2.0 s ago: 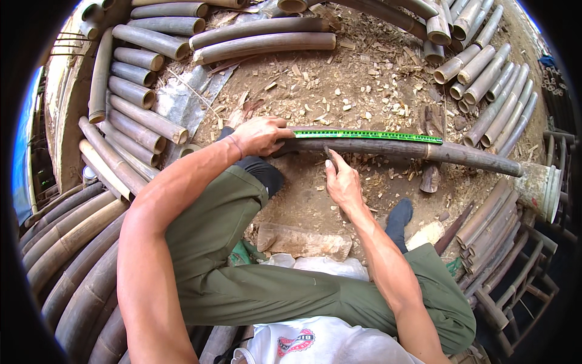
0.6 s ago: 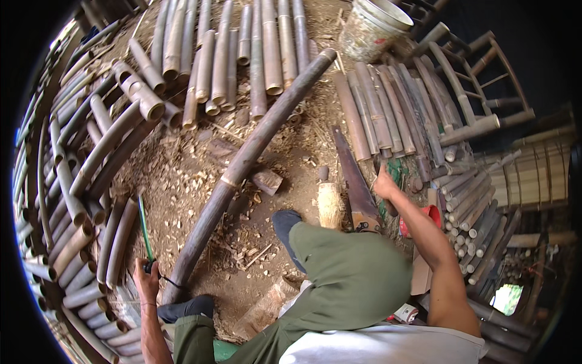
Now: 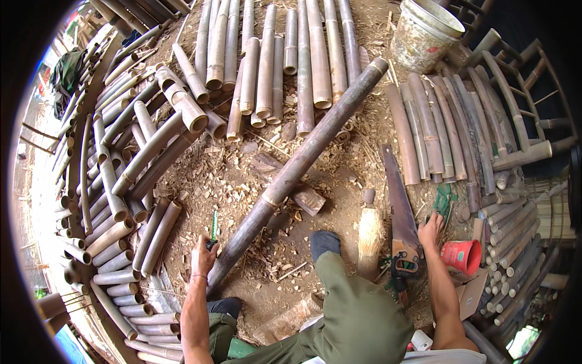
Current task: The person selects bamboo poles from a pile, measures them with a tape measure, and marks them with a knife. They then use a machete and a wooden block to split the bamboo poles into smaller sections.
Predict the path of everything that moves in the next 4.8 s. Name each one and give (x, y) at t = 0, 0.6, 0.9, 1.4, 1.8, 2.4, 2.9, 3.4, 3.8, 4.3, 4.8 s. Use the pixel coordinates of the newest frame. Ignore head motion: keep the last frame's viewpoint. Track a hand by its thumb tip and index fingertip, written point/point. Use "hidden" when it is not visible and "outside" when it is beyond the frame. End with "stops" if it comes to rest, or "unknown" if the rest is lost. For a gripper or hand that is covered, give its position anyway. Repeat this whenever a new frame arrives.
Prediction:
dark brown bamboo pole: (280, 188) (280, 188) (292, 185) (290, 201) (288, 184) (290, 174) (285, 157) (285, 157) (290, 182) (280, 198) (274, 200)
light tan bamboo pole: (336, 50) (336, 50) (336, 50) (336, 50) (336, 50) (339, 46) (315, 139) (306, 140) (315, 202) (299, 212) (292, 210)
blue and black tape measure: (210, 244) (199, 213) (221, 209) stops
brown wooden block: (291, 185) (287, 178) (290, 178) (351, 216) (347, 213) stops
left hand: (218, 245)/(208, 240) (206, 210)/(196, 210) (267, 224)/(247, 198) (263, 244)/(252, 219) (263, 225)/(253, 203) (266, 226)/(253, 201) (302, 247)/(300, 233) (245, 314)/(236, 289) (218, 273)/(207, 252) (226, 261)/(214, 246) (248, 268)/(230, 242)
right hand: (423, 223)/(435, 209) (301, 209)/(312, 184) (303, 209)/(314, 185) (347, 248)/(370, 230) (353, 163)/(369, 137) (353, 101)/(355, 92) (322, 210)/(317, 201) (335, 114)/(304, 116) (331, 178)/(328, 178) (298, 197)/(306, 210) (306, 205)/(321, 203)

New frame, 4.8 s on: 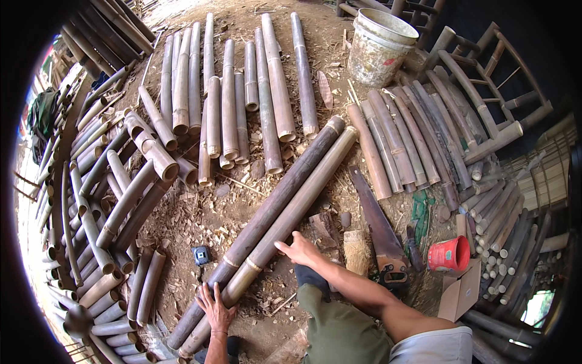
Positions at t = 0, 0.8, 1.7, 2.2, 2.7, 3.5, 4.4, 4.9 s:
dark brown bamboo pole: (249, 239) (241, 254) stops
light tan bamboo pole: (269, 246) (264, 260) stops
small dark knife: (414, 248) hidden hidden (231, 337) (216, 341) (208, 347) (232, 343) (259, 305)
left hand: (238, 308)/(215, 286) (236, 303)/(210, 283) (235, 298)/(220, 287) (225, 319)/(191, 300) (210, 338)/(179, 320) (208, 337)/(180, 320) (210, 338)/(181, 321) (225, 326)/(190, 305)
right hand: (281, 240)/(296, 234) (416, 232)/(422, 228) (292, 191)/(292, 160) (246, 310)/(242, 297) (224, 334)/(222, 323) (218, 338)/(214, 329) (237, 335)/(239, 329) (265, 297)/(264, 284)

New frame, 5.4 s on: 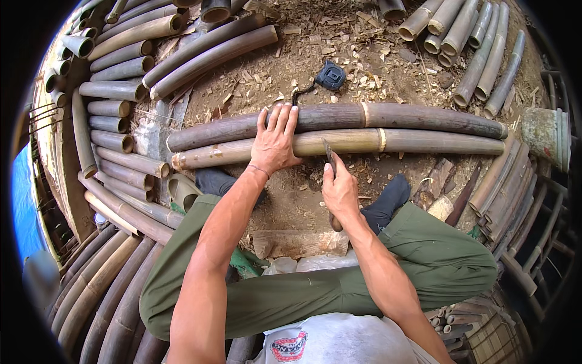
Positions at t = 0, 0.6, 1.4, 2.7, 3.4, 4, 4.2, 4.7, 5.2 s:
small dark knife: (332, 173) (329, 171) (405, 180) (528, 192) (455, 164) (455, 161) (448, 165) (472, 214) (492, 174)
left hand: (300, 159)/(294, 108) (300, 157)/(295, 107) (296, 157)/(291, 107) (297, 156)/(293, 106) (395, 155)/(401, 106) (395, 154)/(401, 106) (394, 154)/(401, 106) (392, 152)/(398, 103) (397, 154)/(414, 107)
right hand: (328, 165)/(331, 150) (327, 163)/(330, 150) (393, 166)/(397, 151) (507, 177)/(509, 157) (432, 161)/(432, 149) (433, 160)/(432, 148) (429, 169)/(429, 157) (456, 216)/(452, 210) (470, 170)/(467, 165)

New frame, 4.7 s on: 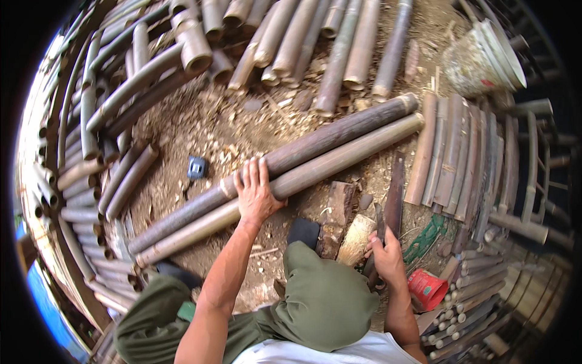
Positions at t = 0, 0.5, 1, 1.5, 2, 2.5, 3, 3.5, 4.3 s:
dark brown bamboo pole: (250, 176) (250, 176) (250, 176) (250, 176) (250, 176) (250, 176) (250, 176) (250, 176) (272, 176)
light tan bamboo pole: (271, 192) (271, 192) (271, 192) (271, 192) (271, 192) (271, 192) (278, 185) (305, 90) (393, 12)
small dark knife: (379, 232) (397, 171) (389, 158) (390, 174) (420, 248) (420, 264) stops
left hand: (285, 201)/(262, 159) (291, 201)/(280, 152) (287, 198)/(274, 151) (287, 200)/(275, 152) (292, 194)/(279, 146) (236, 213)/(224, 179) (204, 244)/(195, 219) (195, 242)/(188, 205) (265, 200)/(253, 163)
right hand: (375, 235)/(372, 228) (378, 176)/(376, 171) (370, 170)/(369, 164) (374, 188)/(375, 191) (401, 252)/(425, 248) (325, 221)/(326, 218) (268, 192)/(266, 202) (339, 65)/(329, 71) (326, 263)/(354, 250)

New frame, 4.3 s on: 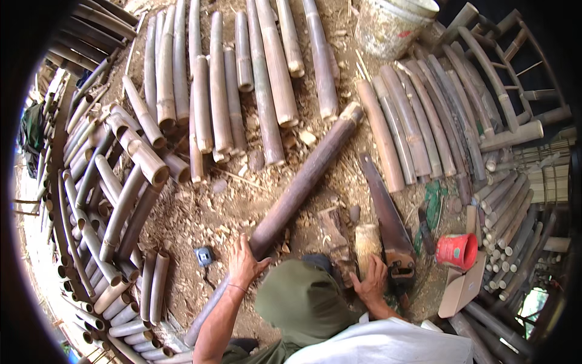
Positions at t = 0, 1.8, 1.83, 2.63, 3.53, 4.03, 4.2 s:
dark brown bamboo pole: (271, 227) (255, 271) (256, 268) (269, 262) (280, 263) (287, 234) (292, 230)
blue and black tape measure: (205, 256) (205, 256) (205, 256) (205, 256) (206, 255) (200, 201) (200, 201)
brown wooden block: (336, 235) (300, 197) (301, 194) (287, 187) (299, 197) (291, 193) (317, 201)
left hand: (267, 255)/(242, 231) (253, 288)/(245, 272) (253, 285)/(245, 268) (253, 311)/(236, 294) (223, 256)/(193, 256) (291, 240)/(276, 221) (300, 243)/(292, 225)
right hand: (347, 279)/(364, 257) (324, 208)/(332, 186) (324, 207)/(333, 185) (308, 209)/(318, 185) (332, 224)/(338, 208) (320, 222)/(324, 207) (319, 229)/(326, 203)

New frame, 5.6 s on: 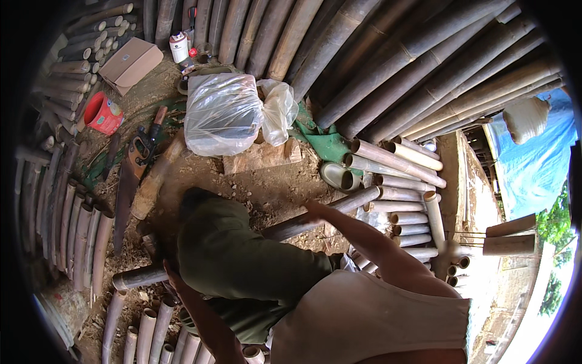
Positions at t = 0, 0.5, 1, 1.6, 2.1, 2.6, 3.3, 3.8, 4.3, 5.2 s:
dark brown bamboo pole: (259, 238) (239, 250) (201, 258) (205, 239) (213, 233) (207, 245) (208, 245) (206, 255) (210, 255) (192, 224)
machete with orange and black handle: (153, 132) (153, 132) (153, 132) (153, 132) (153, 132) (153, 132) (170, 119) (173, 109) (97, 97) (169, 221)
left hand: (167, 260)/(164, 259) (170, 264)/(175, 260) (172, 257)/(179, 257) (172, 245)/(184, 247) (190, 241)/(199, 249) (180, 251)/(190, 252) (187, 248)/(193, 258) (188, 254)/(190, 260) (188, 255)/(189, 261) (192, 325)/(208, 341)
right hand: (306, 220)/(302, 208) (351, 182)/(349, 179) (329, 184)/(323, 179) (270, 208)/(265, 205) (250, 232)/(247, 228) (244, 237)/(244, 232) (182, 107)/(167, 106) (205, 63)/(194, 60) (104, 87)/(108, 74) (207, 205)/(193, 197)

